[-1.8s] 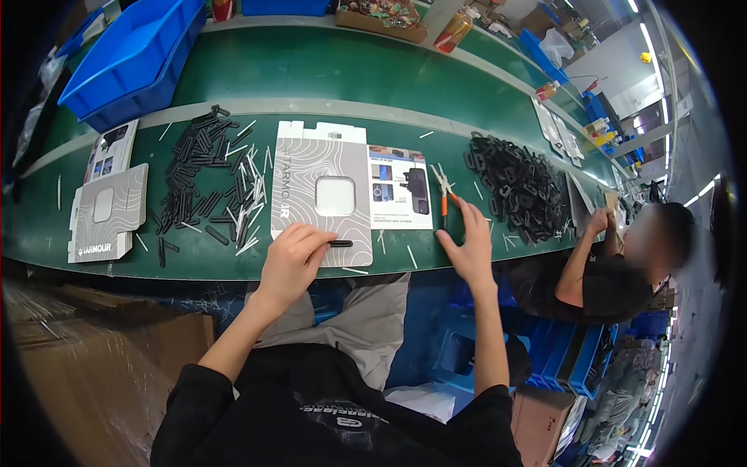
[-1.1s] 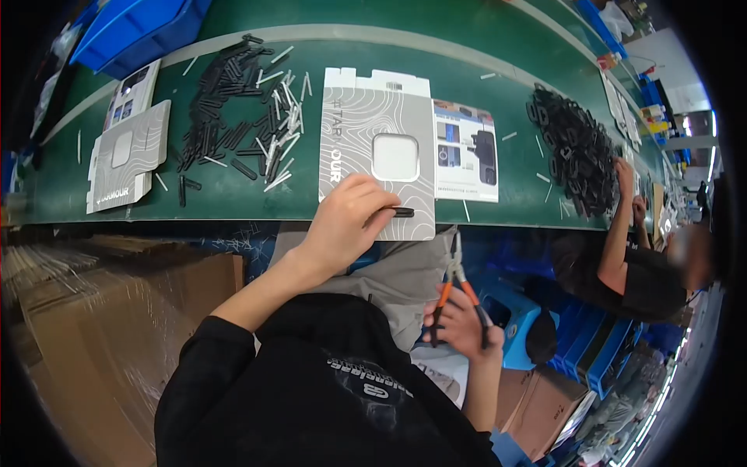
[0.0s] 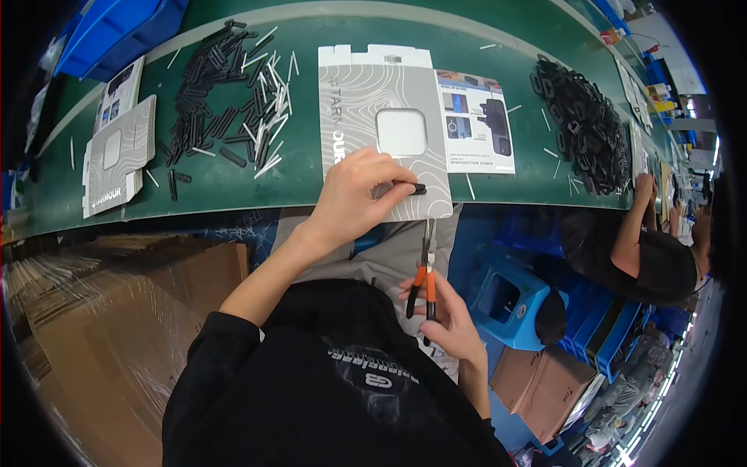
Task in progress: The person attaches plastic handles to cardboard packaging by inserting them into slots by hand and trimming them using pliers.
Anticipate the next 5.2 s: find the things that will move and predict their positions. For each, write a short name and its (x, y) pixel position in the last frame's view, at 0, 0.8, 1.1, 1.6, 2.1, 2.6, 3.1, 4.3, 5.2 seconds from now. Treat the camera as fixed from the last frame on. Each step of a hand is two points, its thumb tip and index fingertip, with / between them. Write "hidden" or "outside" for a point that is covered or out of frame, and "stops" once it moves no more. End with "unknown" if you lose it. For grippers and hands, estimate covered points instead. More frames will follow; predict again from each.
orange-handled pliers: (425, 272) (428, 259) (425, 258) (406, 259) (399, 259) (400, 262) (393, 266) (445, 278) (446, 273)
flat grey cardboard package: (407, 127) (412, 132) (412, 133) (411, 133) (412, 134) (415, 137) (416, 137) (432, 157) (435, 154)
black plastic handle: (411, 189) (408, 196) (409, 196) (404, 198) (404, 198) (403, 201) (403, 201) (447, 218) (445, 218)
left hand: (403, 195)/(407, 190) (397, 199)/(407, 191) (386, 198)/(404, 189) (375, 196)/(402, 191) (371, 198)/(399, 191) (363, 200)/(399, 198) (369, 225)/(402, 226) (434, 216)/(440, 209) (433, 215)/(439, 212)
right hand: (415, 330)/(413, 270) (420, 306)/(424, 249) (418, 309)/(420, 251) (397, 314)/(404, 252) (390, 310)/(399, 252) (391, 306)/(396, 255) (385, 306)/(387, 260) (438, 306)/(436, 281) (448, 297)/(446, 289)

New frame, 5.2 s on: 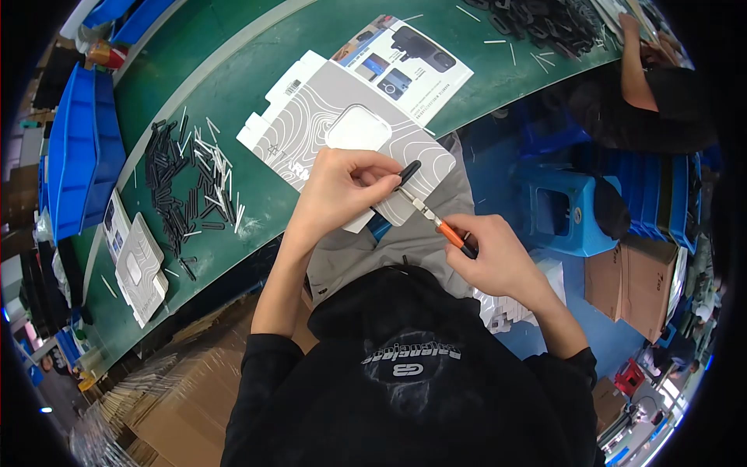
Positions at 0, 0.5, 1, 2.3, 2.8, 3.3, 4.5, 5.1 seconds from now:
left hand: (392, 179)/(399, 171) (391, 183)/(396, 178) (388, 181)/(395, 174) (376, 171)/(390, 163) (376, 177)/(390, 172) (376, 180)/(390, 173) (380, 177)/(394, 167) (394, 181)/(397, 169)
right hand: (456, 251)/(452, 243) (454, 250)/(449, 242) (455, 246)/(449, 236) (436, 249)/(427, 227) (434, 251)/(427, 228) (431, 251)/(428, 229) (437, 244)/(433, 224) (440, 250)/(435, 225)

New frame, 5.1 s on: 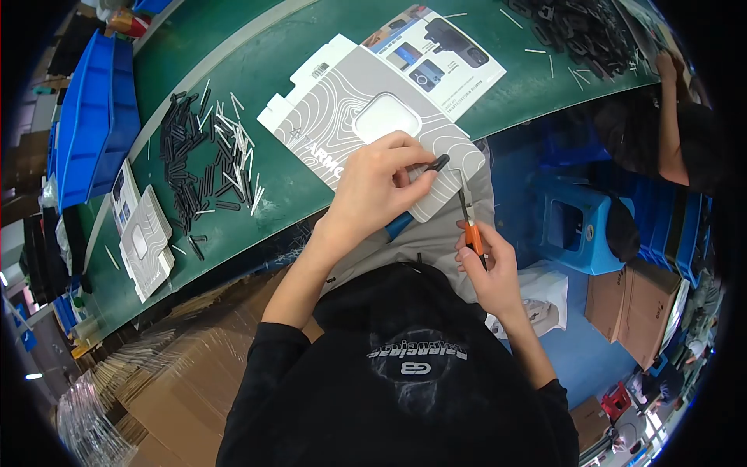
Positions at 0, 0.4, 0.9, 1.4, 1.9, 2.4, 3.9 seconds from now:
orange-handled pliers: (470, 226) (469, 237) (465, 241) (451, 245) (454, 243) (460, 242) (472, 40)
flat grey cardboard package: (386, 114) (476, 107) (469, 71) (423, 55) (415, 37) outside hidden
black plastic handle: (435, 167) hidden (500, 124) (413, 90) (398, 71) outside hidden
left hand: (425, 179)/(429, 168) (366, 150)/(367, 141) (336, 112)/(343, 110) (306, 87)/(318, 80) (294, 78)/(305, 65) outside (160, 216)/(144, 217)
right hand: (461, 254)/(459, 228) (460, 268)/(458, 239) (463, 274)/(459, 246) (451, 275)/(447, 246) (453, 274)/(449, 244) (454, 274)/(452, 244) (480, 73)/(481, 40)

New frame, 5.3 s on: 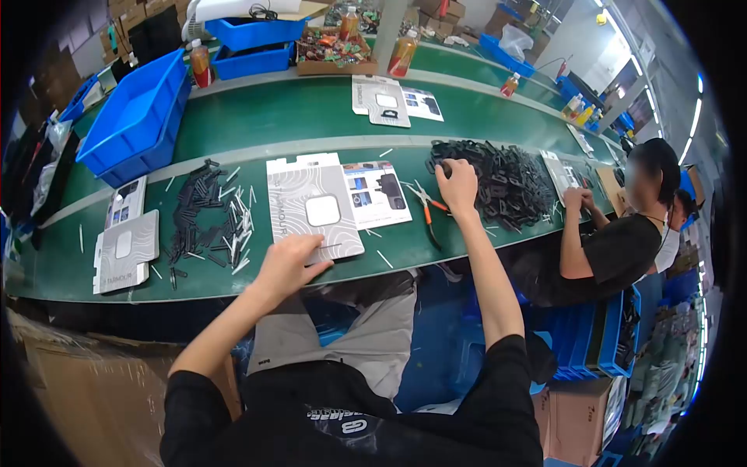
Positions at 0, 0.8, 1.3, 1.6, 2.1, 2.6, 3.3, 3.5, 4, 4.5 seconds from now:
flat grey cardboard package: (330, 204) (320, 203) (320, 203) (322, 203) (318, 202) (318, 202) (340, 208) (349, 215) (356, 219) (343, 220)
black plastic handle: hidden hidden hidden hidden hidden (444, 187) (369, 264) (368, 264) (373, 266) (366, 260)
left hand: (322, 260)/(320, 243) (319, 270)/(320, 250) (323, 264)/(326, 249) (323, 264)/(325, 249) (321, 263)/(324, 247) (323, 267)/(325, 253) (340, 249)/(347, 242) (346, 254)/(355, 247) (352, 263)/(361, 254) (344, 271)/(356, 260)
right hand: (438, 171)/(445, 166) (441, 179)/(437, 171) (443, 183)/(442, 173) (451, 179)/(452, 171) (456, 178)/(455, 175) (446, 181)/(442, 182) (374, 269)/(365, 263) (375, 270)/(367, 265) (378, 272)/(369, 267) (366, 270)/(356, 269)

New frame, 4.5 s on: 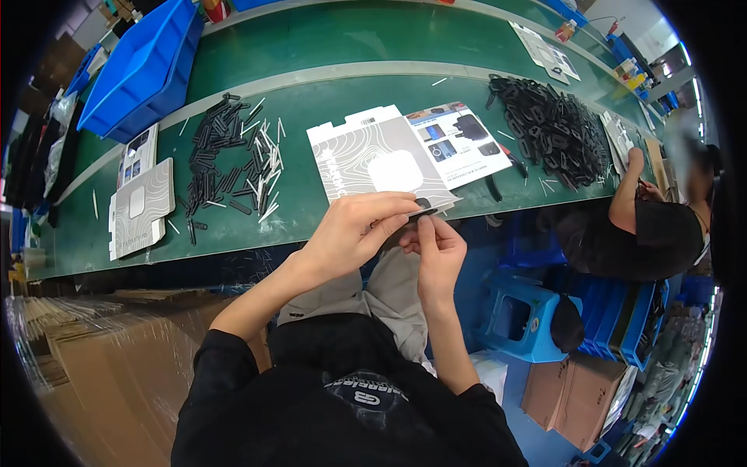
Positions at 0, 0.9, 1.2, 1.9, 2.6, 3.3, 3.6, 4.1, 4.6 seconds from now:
flat grey cardboard package: (400, 161) (362, 153) (343, 152) (343, 133) stops
black plastic handle: (423, 209) (368, 204) (365, 203) (349, 180) (351, 179) (339, 172) (339, 172) (334, 176) hidden
black plastic handle backing strip: hidden hidden hidden (214, 139) (278, 133) (387, 218) (388, 177) (347, 181) (354, 183)
left hand: (397, 224)/(413, 210) (366, 213)/(368, 199) (340, 212)/(340, 194) (215, 143)/(213, 128) (269, 150)/(275, 149) (377, 230)/(386, 223) (345, 196)/(347, 183) (344, 191)/(343, 180) (343, 190)/(343, 179)
right hand: (422, 220)/(408, 219) (421, 233)/(419, 223) (385, 205)/(382, 195) (374, 184)/(369, 175) (371, 189)/(367, 177) (379, 227)/(373, 216) (385, 186)/(386, 176) (360, 188)/(354, 178) (367, 190)/(364, 179)

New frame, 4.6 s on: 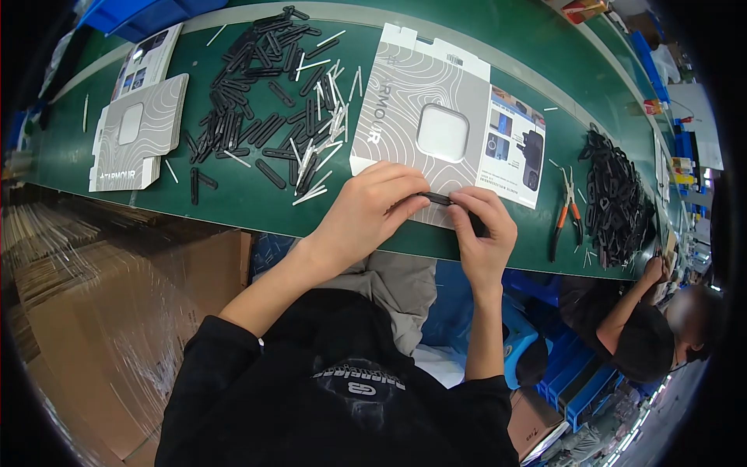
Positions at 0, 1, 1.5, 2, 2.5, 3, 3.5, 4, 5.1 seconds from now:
orange-handled pliers: (568, 208) (568, 208) (568, 208) (568, 208) (574, 207) (444, 334) (435, 322) (437, 313) (445, 317)
flat grey cardboard package: (448, 128) (450, 128) (454, 130) (464, 136) (462, 137) (462, 194) (462, 201) (461, 203) hidden
black plastic handle backing strip: (435, 198) (432, 194) (433, 193) (440, 197) (442, 200) (447, 260) (446, 263) (445, 265) hidden
left hand: (421, 203)/(426, 190) (416, 194)/(430, 175) (415, 196)/(433, 169) (422, 197)/(440, 179) (427, 202)/(434, 194) (432, 252)/(445, 248) (432, 259)/(444, 254) (431, 262)/(441, 259) unknown
right hand: (445, 210)/(448, 197) (445, 207)/(448, 194) (445, 203)/(448, 188) (558, 229)/(589, 223) (569, 229)/(581, 223) (466, 358)/(413, 330) (418, 355)/(430, 311) (422, 346)/(432, 305) (428, 348)/(442, 309)

